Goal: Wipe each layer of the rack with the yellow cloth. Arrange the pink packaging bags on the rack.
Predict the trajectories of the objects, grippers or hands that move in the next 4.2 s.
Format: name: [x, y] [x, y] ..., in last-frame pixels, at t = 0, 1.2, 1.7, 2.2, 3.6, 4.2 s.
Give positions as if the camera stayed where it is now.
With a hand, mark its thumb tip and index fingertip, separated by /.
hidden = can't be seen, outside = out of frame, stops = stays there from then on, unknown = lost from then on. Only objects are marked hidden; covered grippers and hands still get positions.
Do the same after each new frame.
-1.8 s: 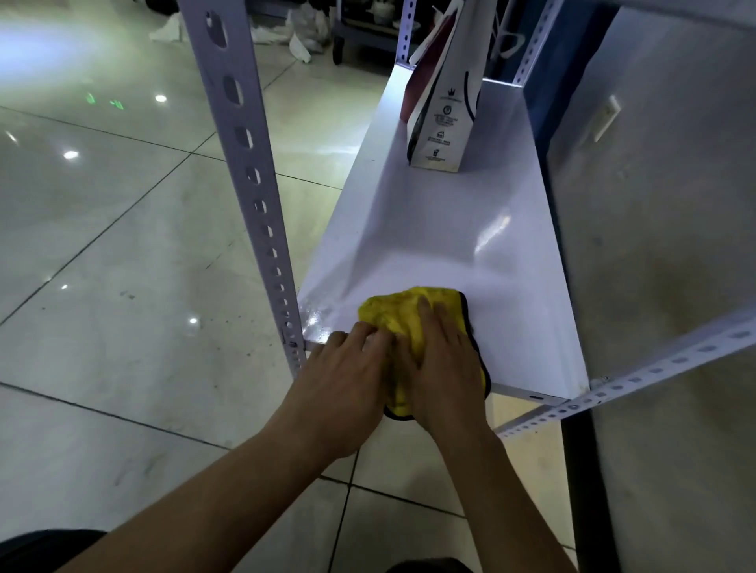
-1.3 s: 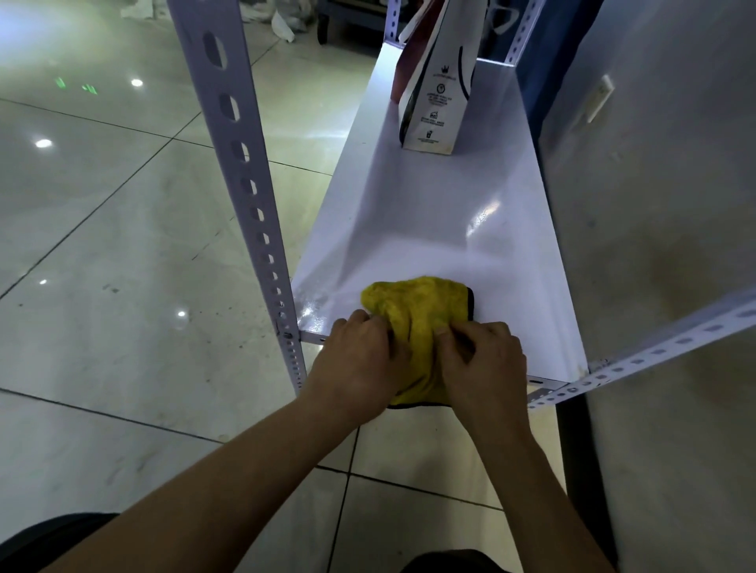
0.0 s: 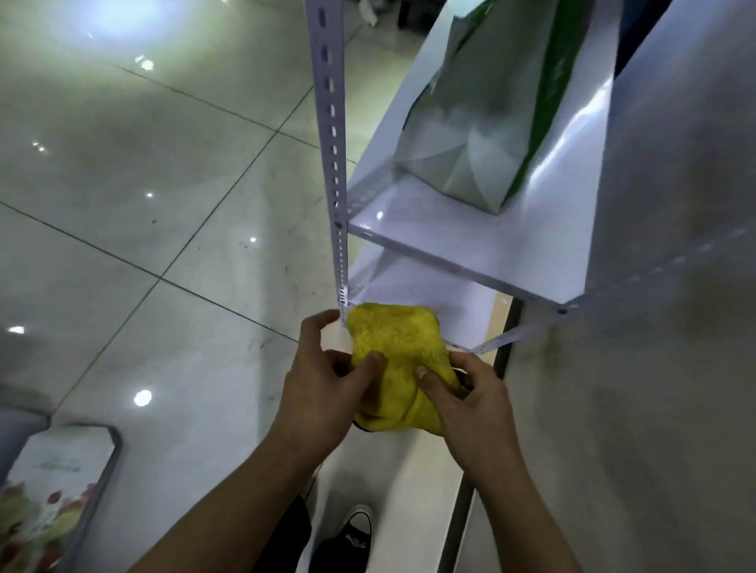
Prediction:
yellow cleaning cloth: [399, 364] hidden outside outside outside outside

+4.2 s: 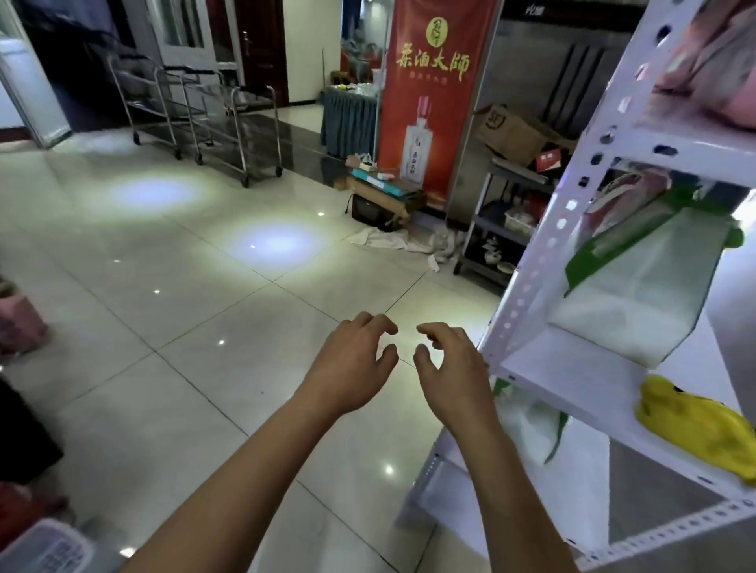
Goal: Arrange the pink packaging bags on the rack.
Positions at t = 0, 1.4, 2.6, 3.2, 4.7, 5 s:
left hand: [386, 339]/[390, 322] [363, 162]/[371, 158] [472, 127]/[480, 126] [518, 115]/[530, 115] [533, 175]/[545, 177] [573, 186]/[586, 188]
right hand: [416, 341]/[411, 323] [384, 177]/[387, 170] [482, 138]/[490, 134] [525, 125]/[535, 123] [536, 196]/[547, 196] [568, 211]/[592, 214]

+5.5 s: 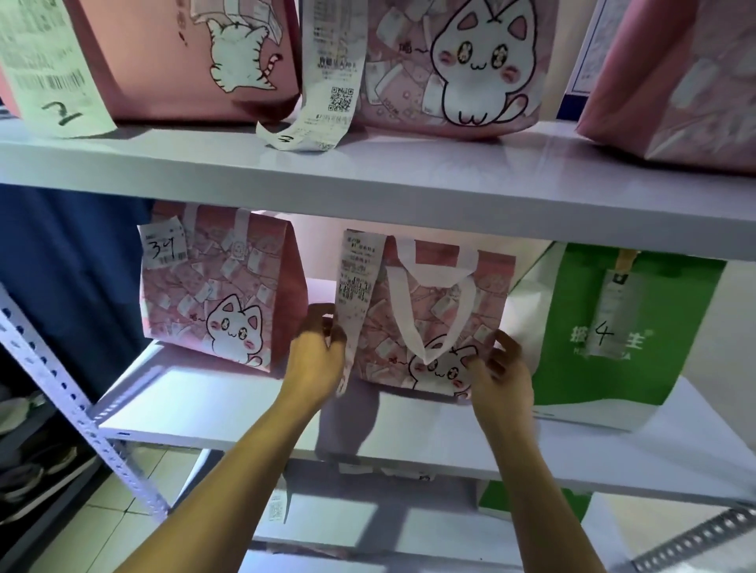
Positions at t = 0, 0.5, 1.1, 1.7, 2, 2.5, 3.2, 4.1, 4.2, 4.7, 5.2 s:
pink patterned cat bag with long white receipt: [423, 317] [399, 397] [62, 500] outside outside outside outside outside outside outside outside
plain pink bag with receipt marked 2: [154, 59] [154, 59] [154, 59] [154, 59] [154, 59] [154, 59] outside outside outside outside outside
left hand: [335, 326]/[336, 321] [270, 406]/[274, 405] outside outside outside outside outside unknown
right hand: [474, 359]/[484, 339] [468, 408]/[482, 388] [248, 444]/[243, 454] [92, 207]/[44, 205] [231, 44]/[208, 32] outside outside outside outside outside outside

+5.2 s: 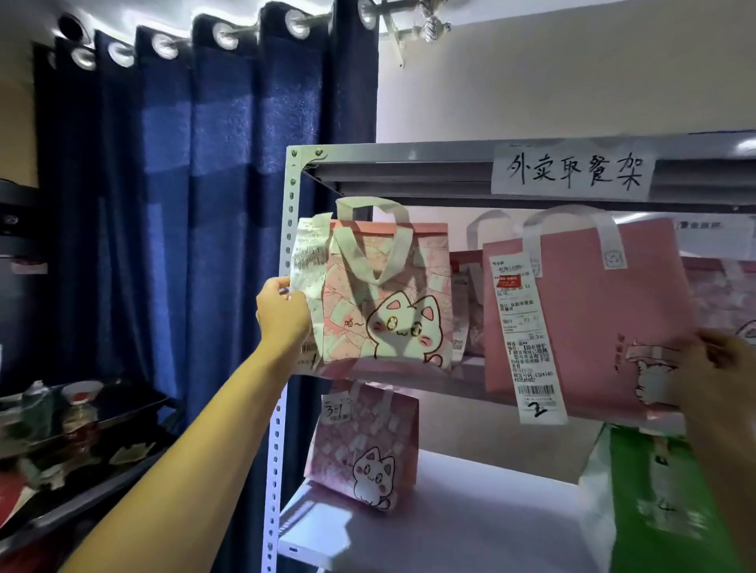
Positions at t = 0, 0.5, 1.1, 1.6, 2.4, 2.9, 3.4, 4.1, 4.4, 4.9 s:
pink patterned cat bag with long white receipt: [378, 295] [378, 279] [382, 295] [373, 291] stops
plain pink bag with receipt marked 2: [587, 321] [576, 314] [563, 317] [554, 312] hidden hidden hidden [562, 313] [559, 310] [571, 312]
pink patterned cat bag with small barcode label: [723, 298] [723, 298] [723, 298] [723, 298] [723, 298] [723, 298] [723, 298] [723, 298] [723, 298] [721, 322]
left hand: [293, 302]/[300, 285] [307, 278]/[314, 262] [383, 340]/[391, 309] [379, 341]/[378, 318] unknown
right hand: [683, 342]/[681, 331] [676, 338]/[665, 333] [662, 337]/[659, 333] [650, 328]/[658, 326] unknown

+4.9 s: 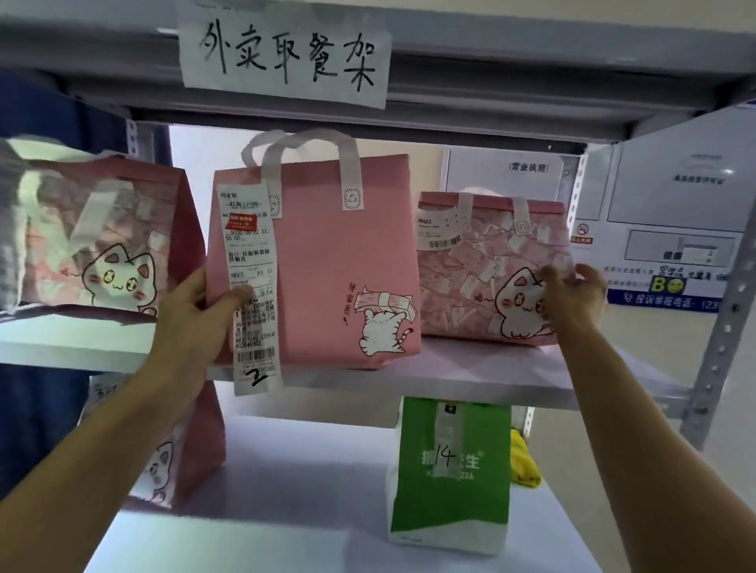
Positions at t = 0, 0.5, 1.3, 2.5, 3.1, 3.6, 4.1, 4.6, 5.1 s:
plain pink bag with receipt marked 2: [314, 262] [283, 263] [18, 499] outside [121, 545] [140, 501] [94, 491] [69, 408] [197, 284]
pink patterned cat bag with receipt marked 3: [216, 245] [216, 245] [216, 245] [216, 245] [216, 245] [216, 245] [280, 252] [345, 266] [488, 285]
pink patterned cat bag with small barcode label: [494, 268] [518, 279] outside [307, 485] [314, 471] [278, 486] stops
left hand: [248, 288]/[244, 264] [200, 303]/[194, 277] outside outside outside/[11, 572] [28, 556]/[35, 520] outside outside [102, 311]/[88, 286]
right hand: [540, 269]/[562, 270] [601, 283]/[595, 279] outside [361, 487]/[359, 484] [351, 472]/[363, 462] [327, 338]/[330, 329] [341, 281]/[349, 276] [434, 298]/[435, 290] [589, 325]/[589, 314]

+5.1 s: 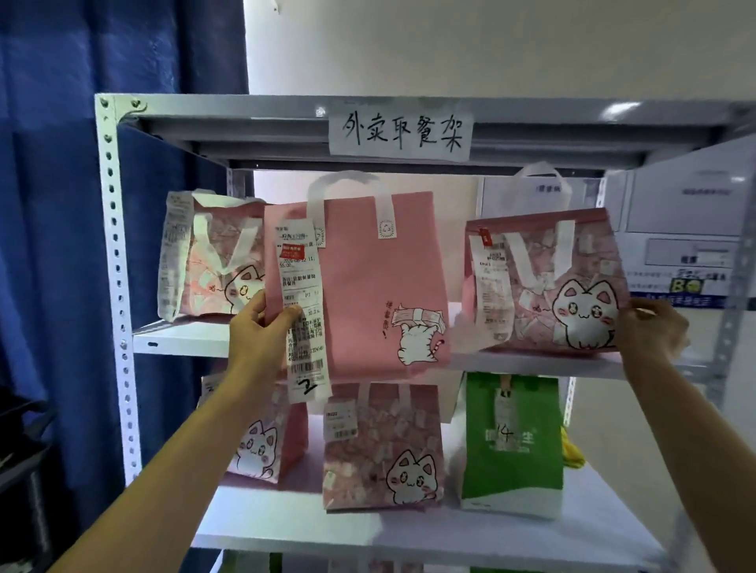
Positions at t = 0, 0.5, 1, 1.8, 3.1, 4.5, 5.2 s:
pink patterned cat bag with long white receipt: [215, 258] [215, 258] [215, 258] [215, 258] [215, 258] [215, 258] [235, 257]
plain pink bag with receipt marked 2: [357, 286] [394, 264] [399, 267] stops
pink patterned cat bag with receipt marked 3: [546, 284] [564, 285] [552, 283] [558, 281] [522, 283] stops
left hand: [297, 306]/[296, 288] [352, 279]/[351, 265] [360, 278]/[360, 269] [357, 274]/[344, 263] [343, 297]/[340, 295] [287, 303]/[286, 292] [180, 292]/[164, 290]
right hand: [627, 311]/[626, 304] [636, 305]/[637, 300] [603, 299]/[625, 296] [609, 292]/[637, 282] [442, 297]/[459, 272] [356, 295]/[364, 265] [264, 300]/[289, 284]

